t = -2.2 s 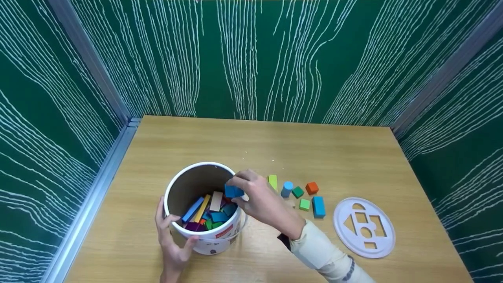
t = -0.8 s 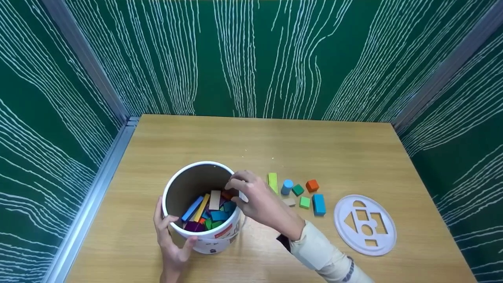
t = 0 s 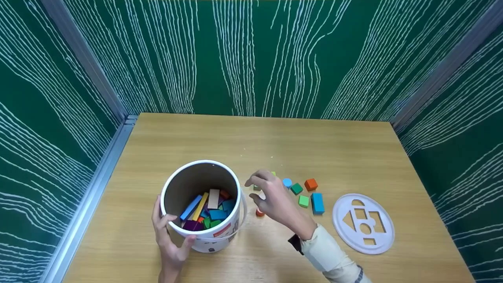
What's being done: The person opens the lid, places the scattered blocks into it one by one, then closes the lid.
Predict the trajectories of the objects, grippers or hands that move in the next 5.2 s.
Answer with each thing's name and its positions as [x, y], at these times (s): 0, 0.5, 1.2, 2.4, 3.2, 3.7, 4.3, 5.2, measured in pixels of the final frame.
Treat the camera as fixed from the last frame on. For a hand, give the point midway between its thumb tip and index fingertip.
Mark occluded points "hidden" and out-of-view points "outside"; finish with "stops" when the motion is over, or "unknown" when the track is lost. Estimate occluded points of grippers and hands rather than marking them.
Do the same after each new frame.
orange cylinder block: [259, 213] [259, 213] [259, 213] [260, 217] [264, 205] [264, 199] [259, 188] [238, 185]
right hand: [258, 189] [263, 195] [269, 204] [268, 215] [270, 204] [269, 197] [265, 189] [242, 187]

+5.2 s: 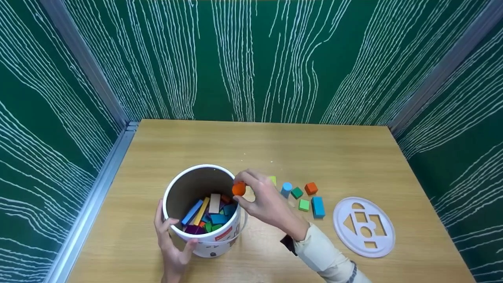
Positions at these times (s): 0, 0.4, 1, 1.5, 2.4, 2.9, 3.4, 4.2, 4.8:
orange cylinder block: [239, 189] [232, 193] [225, 198] [222, 210] stops
plain wooden cylinder block: [263, 202] [263, 202] [263, 202] [263, 202] [263, 202] [263, 202] [263, 202] [262, 208] [261, 213]
right hand: [243, 190] [236, 194] [230, 196] [233, 197] [256, 188] [265, 192] [268, 197] [270, 208] [269, 211]

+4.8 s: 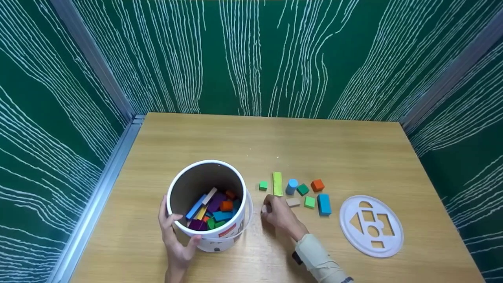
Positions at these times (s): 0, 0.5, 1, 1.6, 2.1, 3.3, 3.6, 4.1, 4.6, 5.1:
plain wooden cylinder block: [266, 209] [267, 203] [267, 195] [265, 188] [260, 185] [241, 188] [237, 190] [191, 222] stops
right hand: [274, 208] [276, 201] [275, 194] [272, 186] [268, 185] [247, 189] [243, 191] [240, 193] [246, 192] [270, 187]

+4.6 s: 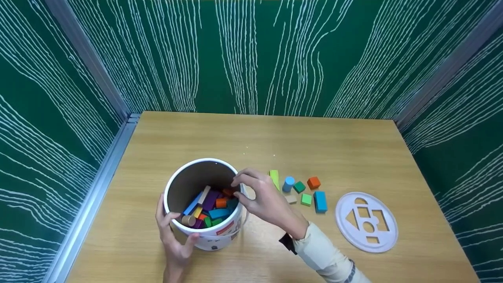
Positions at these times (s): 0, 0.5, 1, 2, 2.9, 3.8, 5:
flat plain wooden plank block: [291, 200] hidden hidden [282, 203] [283, 204] [280, 186] [256, 173]
right hand: [243, 190] [268, 185] [283, 194] [297, 202] [295, 198] [293, 183] [271, 176]

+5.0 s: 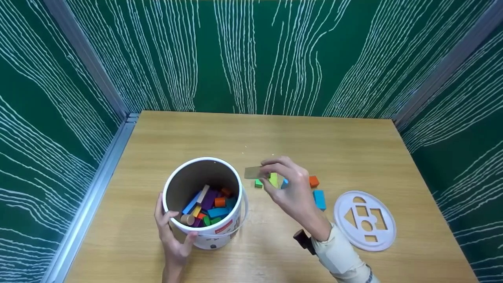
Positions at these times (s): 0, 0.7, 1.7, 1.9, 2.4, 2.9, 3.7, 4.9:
flat plain wooden plank block: [255, 172] [235, 181] [202, 205] stops
right hand: [269, 176] [247, 180] [232, 192] [234, 192] [254, 176] [263, 172] [265, 175] [267, 185]

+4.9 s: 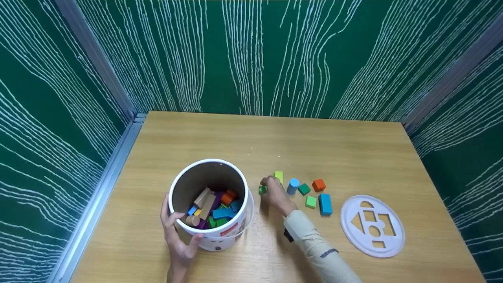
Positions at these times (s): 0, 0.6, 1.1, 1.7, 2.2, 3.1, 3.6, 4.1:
small bright green cube: [263, 189] [262, 191] [264, 190] [267, 181] [264, 174] [249, 177] [239, 186] [218, 191]
right hand: [273, 187] [270, 191] [271, 189] [273, 180] [270, 174] [252, 177] [242, 186] [242, 188]

